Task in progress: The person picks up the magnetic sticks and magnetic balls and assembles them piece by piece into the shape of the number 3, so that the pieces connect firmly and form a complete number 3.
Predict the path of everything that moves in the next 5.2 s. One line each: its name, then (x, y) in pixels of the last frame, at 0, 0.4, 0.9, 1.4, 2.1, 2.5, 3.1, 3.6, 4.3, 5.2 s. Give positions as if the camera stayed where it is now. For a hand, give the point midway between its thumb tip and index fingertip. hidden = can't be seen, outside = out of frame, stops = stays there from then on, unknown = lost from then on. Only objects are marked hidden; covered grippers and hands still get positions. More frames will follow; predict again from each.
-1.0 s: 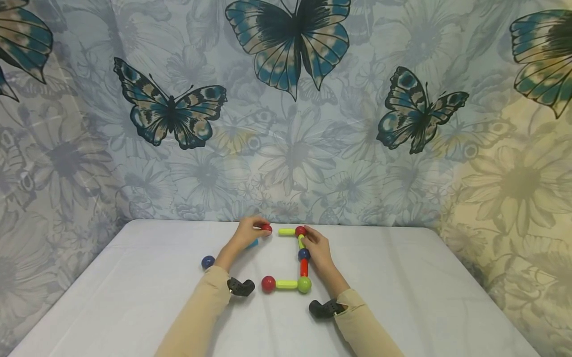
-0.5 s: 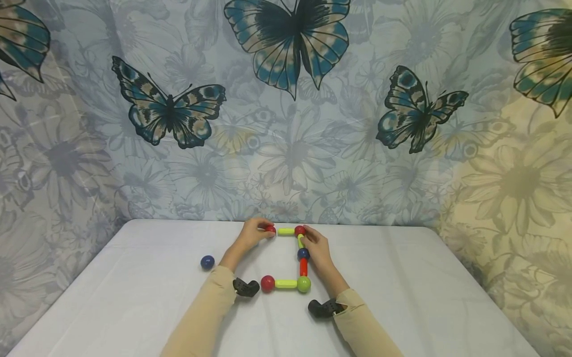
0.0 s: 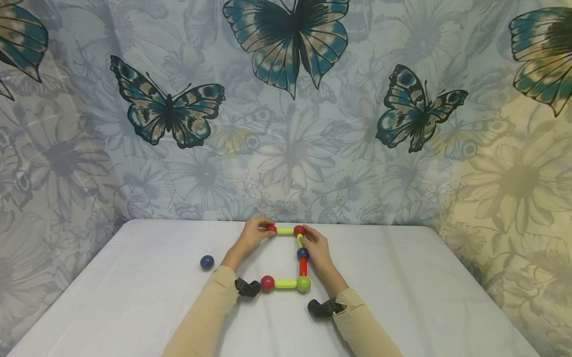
light blue magnetic stick: (251, 242) (251, 242) (251, 242) (251, 242) (248, 242) (249, 241) (265, 241) (279, 246) (288, 252) (288, 252)
left hand: (282, 229) (282, 228) (274, 230) (263, 238) (258, 243) (258, 243) (275, 244) (289, 249) (298, 255) (295, 250)

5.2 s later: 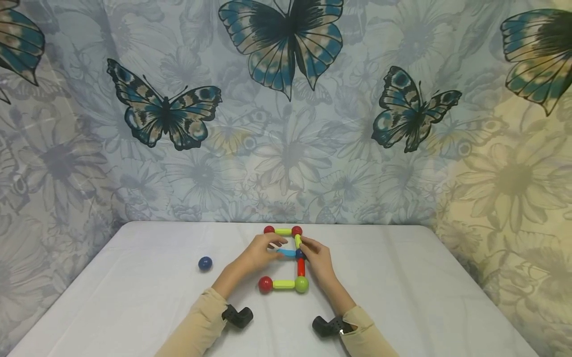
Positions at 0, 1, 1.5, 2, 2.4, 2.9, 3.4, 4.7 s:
dark blue magnetic ball: (205, 264) (205, 264) (205, 264) (206, 263) (208, 260) (223, 255) (234, 251) (271, 251)
left hand: (293, 250) (252, 247) (225, 255) (217, 263) (220, 262) (235, 256) (246, 252) (282, 251)

